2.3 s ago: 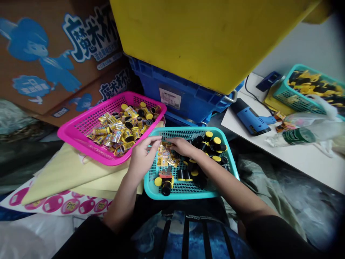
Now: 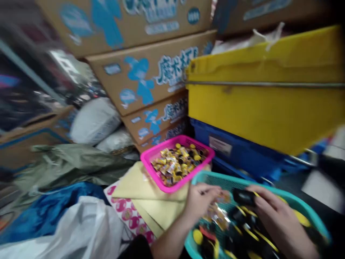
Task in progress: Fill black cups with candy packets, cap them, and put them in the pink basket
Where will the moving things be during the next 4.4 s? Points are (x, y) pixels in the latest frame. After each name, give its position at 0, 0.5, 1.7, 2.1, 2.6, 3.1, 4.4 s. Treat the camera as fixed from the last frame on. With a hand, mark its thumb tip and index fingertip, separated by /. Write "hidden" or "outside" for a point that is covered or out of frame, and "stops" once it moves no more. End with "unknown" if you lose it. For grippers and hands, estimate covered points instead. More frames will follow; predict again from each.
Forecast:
black cup with yellow lid: (245, 197) (240, 202) (232, 208) (228, 207) (224, 209) hidden hidden
yellow printed wrapper sleeve: (223, 196) (224, 195) (221, 203) (221, 205) (218, 207) hidden hidden
yellow printed wrapper sleeve: hidden hidden hidden hidden hidden (220, 210) (212, 196)
left hand: (221, 191)/(222, 191) (220, 190)/(222, 186) (233, 216)/(230, 199) (235, 218)/(231, 203) (234, 221)/(230, 204) (190, 174)/(184, 156) (212, 199)/(212, 190)
right hand: (255, 199)/(247, 195) (247, 205)/(247, 201) (241, 209)/(229, 194) (239, 206)/(223, 194) (232, 206)/(220, 199) (216, 208)/(221, 209) (215, 205)/(215, 198)

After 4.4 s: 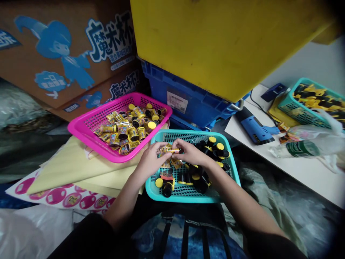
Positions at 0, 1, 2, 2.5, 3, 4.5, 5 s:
black cup with yellow lid: hidden hidden (187, 145) (186, 152) (179, 151) (173, 153) (186, 151)
yellow printed wrapper sleeve: (169, 150) (170, 150) (172, 149) (173, 153) (168, 152) (166, 153) (181, 150)
left hand: (170, 153)/(169, 145) (168, 146)/(164, 138) (169, 149)/(170, 147) (170, 151)/(173, 146) (177, 156)/(175, 147) (176, 158)/(174, 147) (190, 156)/(184, 147)
right hand: (172, 157)/(172, 151) (175, 143)/(172, 149) (192, 151)/(188, 140) (190, 158)/(186, 147) (182, 159)/(179, 149) (245, 142)/(247, 147) (233, 154)/(233, 153)

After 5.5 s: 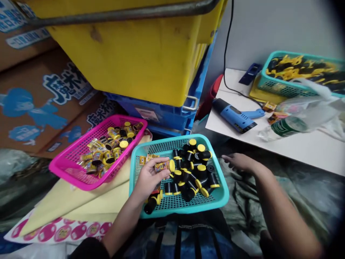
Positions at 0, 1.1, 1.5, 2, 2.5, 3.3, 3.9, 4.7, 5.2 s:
black cup with yellow lid: (167, 166) (109, 166) hidden hidden hidden hidden hidden hidden hidden
yellow printed wrapper sleeve: (161, 167) (101, 171) hidden hidden hidden hidden hidden hidden hidden
black cup with yellow lid: hidden hidden hidden hidden hidden (156, 155) (152, 166) (145, 172) hidden
yellow printed wrapper sleeve: hidden hidden (150, 161) (143, 163) (143, 164) (142, 164) (145, 168) (140, 174) hidden
left hand: (170, 171)/(167, 161) (118, 168)/(113, 159) (107, 167)/(106, 159) (138, 162)/(139, 157) (140, 162)/(139, 155) (138, 164)/(142, 159) (147, 170)/(150, 161) (144, 176)/(144, 166) (110, 166)/(108, 156)
right hand: (222, 154)/(225, 159) (150, 152)/(150, 155) (150, 164)/(152, 162) (143, 169)/(151, 169) (145, 154)/(150, 163) (156, 161)/(157, 151) (153, 175)/(153, 161) (157, 152)/(146, 160) (160, 170)/(160, 166)

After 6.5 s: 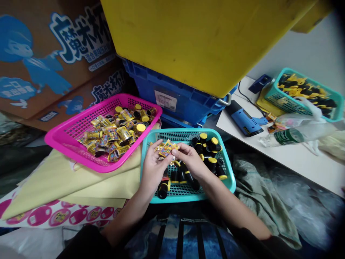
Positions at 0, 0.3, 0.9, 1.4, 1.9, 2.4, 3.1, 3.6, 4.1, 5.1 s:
black cup with yellow lid: hidden hidden (186, 149) (183, 139) (178, 148) (173, 156) (167, 159) (169, 164) (148, 157) hidden
yellow printed wrapper sleeve: (167, 149) (168, 153) (163, 148) (162, 148) (166, 152) (163, 158) (161, 160) (162, 164) (140, 159) hidden
left hand: (173, 155)/(163, 142) (167, 150)/(160, 139) (163, 147)/(158, 139) (158, 147)/(158, 145) (162, 150)/(164, 147) (172, 161)/(169, 152) (171, 165)/(167, 154) (174, 170)/(171, 159) (151, 158)/(146, 147) (165, 162)/(163, 149)
right hand: (173, 150)/(175, 153) (172, 153)/(174, 156) (183, 146)/(181, 149) (182, 145)/(177, 135) (178, 155)/(177, 145) (176, 162)/(173, 151) (173, 157)/(165, 151) (176, 161)/(160, 153) (166, 146)/(156, 146) (165, 165)/(166, 156)

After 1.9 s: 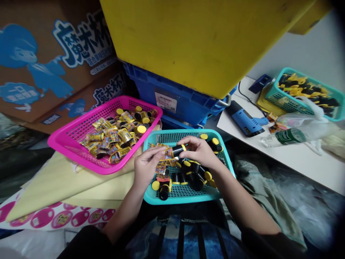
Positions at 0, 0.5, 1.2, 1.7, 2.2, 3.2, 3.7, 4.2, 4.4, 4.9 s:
black cup with yellow lid: (179, 150) (174, 157) (168, 160) (170, 166) (150, 159) hidden hidden hidden hidden hidden
yellow printed wrapper sleeve: (167, 153) (165, 159) (162, 162) (164, 166) (142, 160) hidden hidden hidden hidden hidden
black cup with yellow lid: hidden hidden hidden hidden hidden hidden (178, 178) (178, 178) (177, 177) (185, 162)
yellow printed wrapper sleeve: hidden hidden hidden hidden hidden (166, 156) (159, 151) (161, 152) stops
left hand: (164, 151)/(165, 149) (173, 163)/(170, 153) (173, 166)/(168, 155) (176, 172)/(172, 160) (152, 159)/(148, 149) (166, 163)/(164, 150) (154, 151)/(149, 141) (162, 151)/(156, 144) (161, 151)/(159, 148) (158, 153)/(158, 151)
right hand: (179, 156)/(178, 146) (177, 163)/(174, 153) (174, 158)/(166, 152) (177, 162)/(161, 154) (167, 148)/(158, 147) (166, 166)/(167, 158) (165, 150)/(163, 148) (168, 149)/(171, 157) (175, 177)/(171, 178) (183, 171)/(178, 162)

